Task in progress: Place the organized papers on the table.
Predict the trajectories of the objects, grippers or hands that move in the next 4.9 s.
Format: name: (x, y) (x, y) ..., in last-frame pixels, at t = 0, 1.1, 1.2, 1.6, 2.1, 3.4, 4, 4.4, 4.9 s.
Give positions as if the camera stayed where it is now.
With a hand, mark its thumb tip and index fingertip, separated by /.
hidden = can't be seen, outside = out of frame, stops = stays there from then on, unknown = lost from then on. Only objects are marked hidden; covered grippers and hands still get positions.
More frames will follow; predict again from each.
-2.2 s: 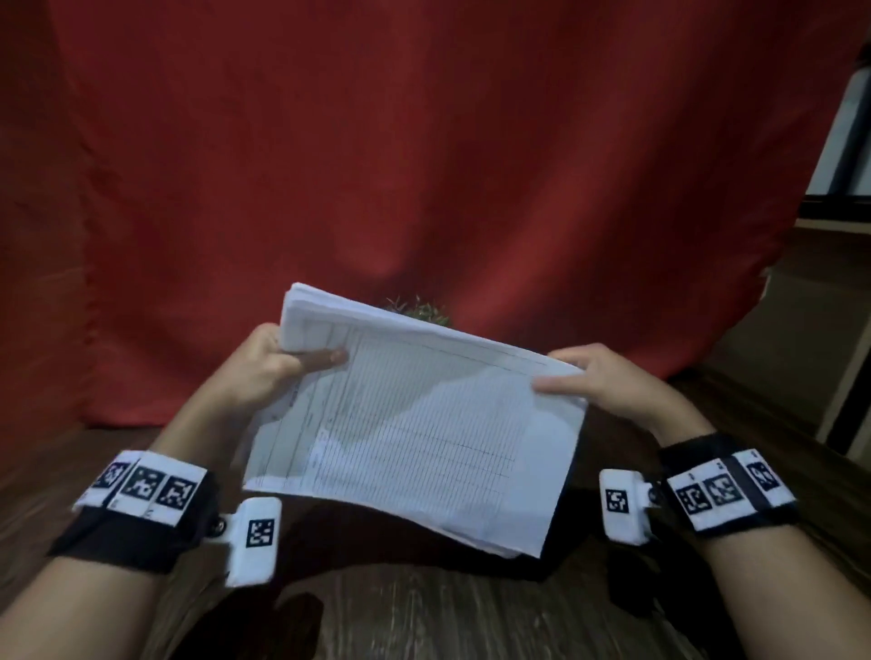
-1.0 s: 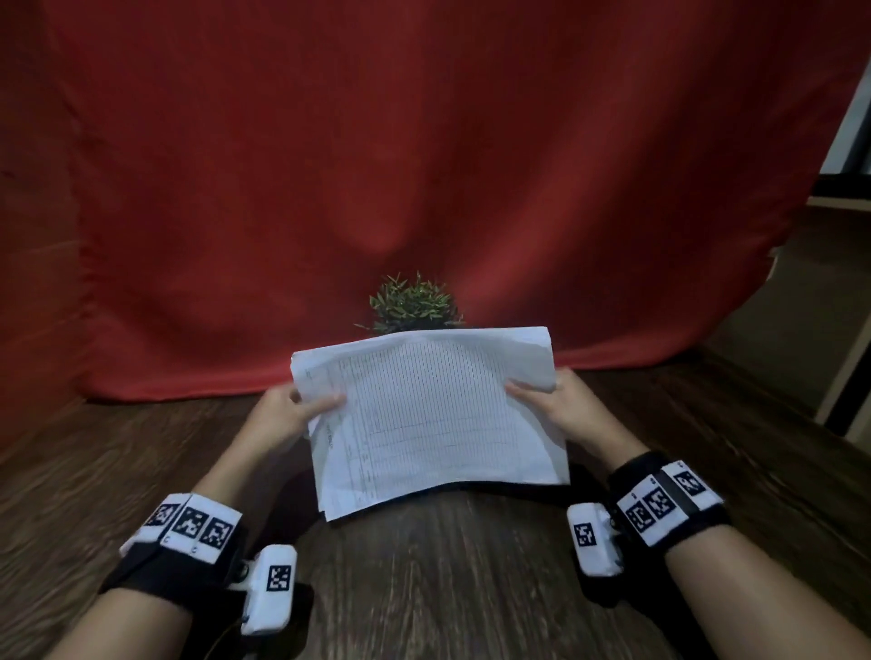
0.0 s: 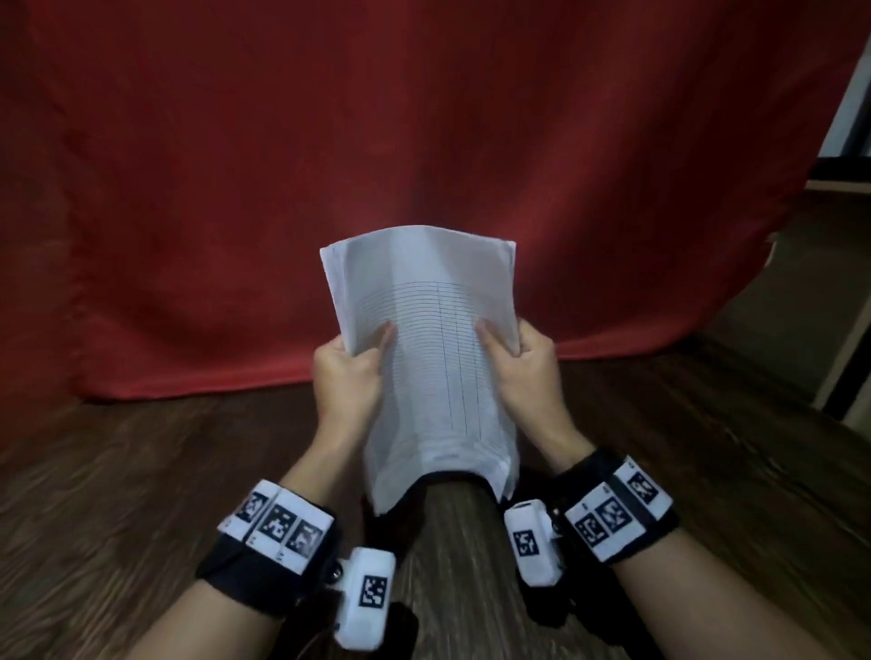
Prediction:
stack of printed paper forms: (431, 361) (430, 366) (431, 369) (426, 369) (403, 401) (446, 391) (423, 407) (440, 410) (440, 385)
left hand: (395, 327)/(391, 331) (390, 342)/(391, 337) (397, 361)/(397, 357) (374, 321)/(366, 227) (332, 344)/(331, 348) (393, 356)/(364, 256) (371, 335)/(390, 335) (380, 345)/(397, 336) (380, 278)/(387, 284)
right hand: (482, 323)/(478, 322) (478, 351)/(471, 348) (470, 369)/(464, 367) (452, 352)/(479, 373) (528, 363)/(518, 356) (490, 352)/(522, 364) (512, 310)/(492, 306) (509, 308)/(499, 291) (492, 273)/(479, 272)

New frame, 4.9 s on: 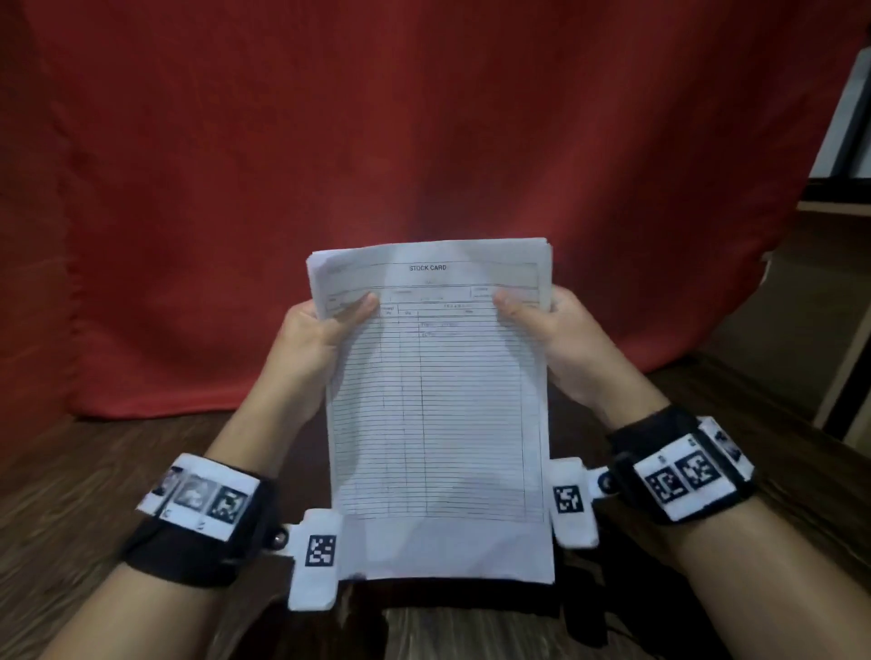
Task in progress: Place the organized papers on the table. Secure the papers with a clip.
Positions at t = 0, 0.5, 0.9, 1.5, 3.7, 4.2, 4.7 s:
stack of printed paper forms: (438, 408) (437, 396) (430, 374) (433, 392) (427, 507) stops
black binder clip: hidden hidden hidden hidden outside outside (582, 442)
left hand: (378, 300)/(385, 305) (391, 350)/(392, 348) (397, 385)/(393, 376) (376, 359)/(378, 340) unknown
right hand: (490, 295)/(477, 293) (481, 361)/(477, 352) (480, 380)/(474, 371) (477, 406)/(469, 400) (742, 452)/(770, 471) outside (565, 419)/(569, 422)

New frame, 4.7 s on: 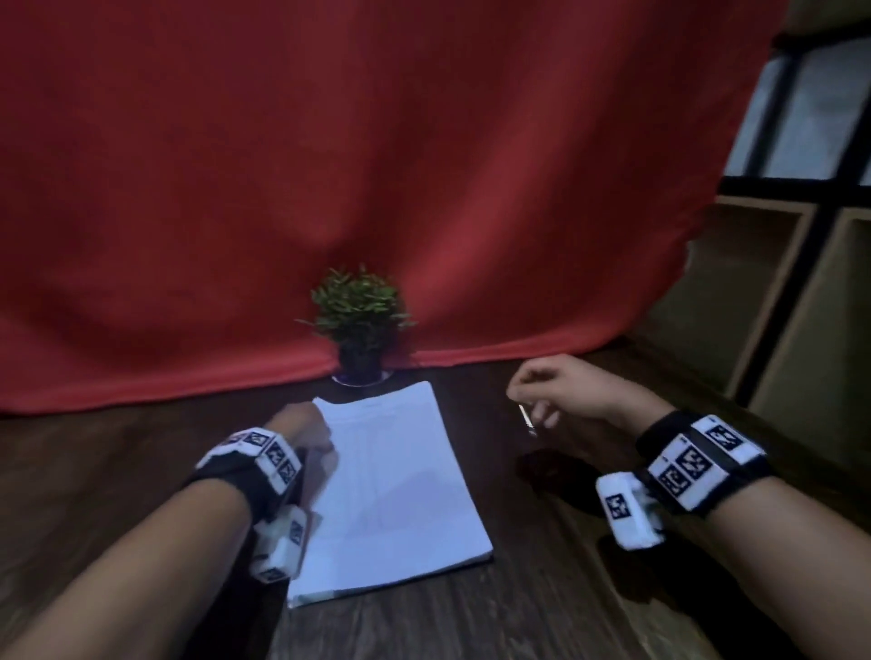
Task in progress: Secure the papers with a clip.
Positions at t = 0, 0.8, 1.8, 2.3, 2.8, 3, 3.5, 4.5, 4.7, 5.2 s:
black binder clip: (527, 415) (363, 338) (352, 316) (365, 314) (379, 311) (379, 310) (367, 320) (374, 334) (368, 331) (354, 333)
left hand: (328, 445)/(320, 440) (375, 356)/(375, 322) (348, 293)/(340, 274) (344, 321)/(351, 309) (361, 320)/(364, 308) (356, 315)/(364, 308) (355, 315)/(365, 307) (367, 338)/(372, 317) (362, 332)/(360, 315) (351, 317)/(349, 314)
right hand: (512, 395)/(515, 398) (365, 326)/(363, 342) (357, 313)/(349, 305) (353, 335)/(351, 335) (373, 309)/(365, 321) (378, 306)/(373, 324) (373, 308)/(358, 335) (383, 322)/(373, 326) (367, 323)/(349, 335) (356, 324)/(353, 335)

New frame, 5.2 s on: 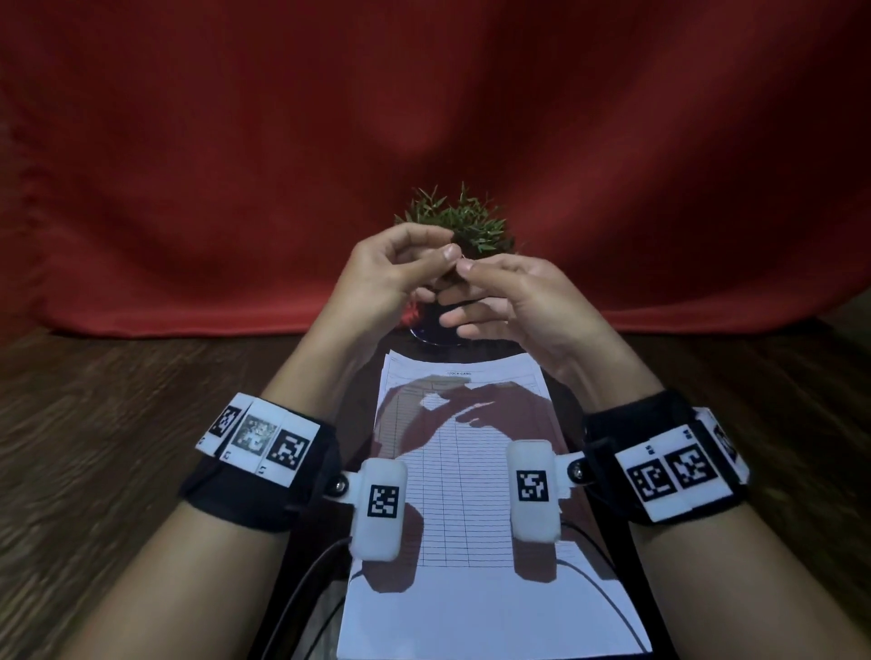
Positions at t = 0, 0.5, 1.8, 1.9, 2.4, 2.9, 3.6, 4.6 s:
stack of printed paper forms: (471, 493) (471, 493) (474, 492) (475, 492) (500, 492) (529, 527) (540, 544) (542, 536)
black binder clip: (456, 276) (467, 370) (458, 415) (458, 413) (481, 282) (486, 259) (463, 263) (459, 266)
left hand: (450, 252)/(447, 248) (424, 311)/(406, 328) (392, 373)/(391, 384) (391, 371)/(390, 375) (417, 301)/(415, 309) (430, 290)/(432, 302) (445, 290)/(445, 294) (443, 287)/(431, 235)
right hand: (459, 262)/(453, 279) (469, 387)/(473, 363) (487, 421)/(477, 416) (481, 422)/(477, 416) (503, 281)/(502, 268) (511, 246)/(516, 246) (484, 257)/(481, 252) (478, 302)/(474, 219)

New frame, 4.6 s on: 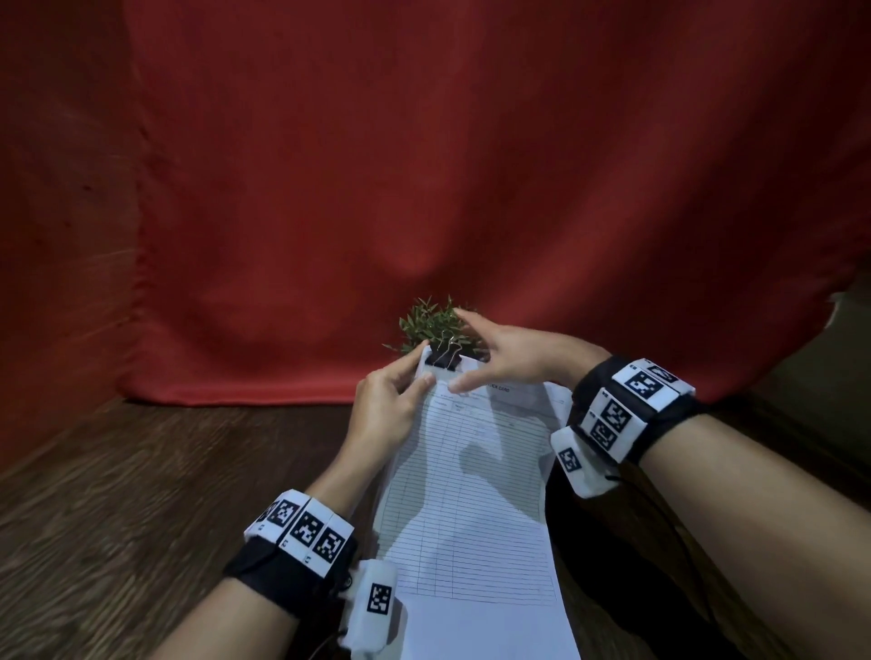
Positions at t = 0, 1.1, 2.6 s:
stack of printed paper forms: (472, 506) (459, 492) (450, 505)
black binder clip: (442, 358) (428, 346) (400, 417)
left hand: (430, 373)/(423, 339) (422, 368)/(434, 372) (434, 474)/(399, 446)
right hand: (449, 383)/(450, 330) (454, 357)/(460, 360) (462, 479)/(480, 423)

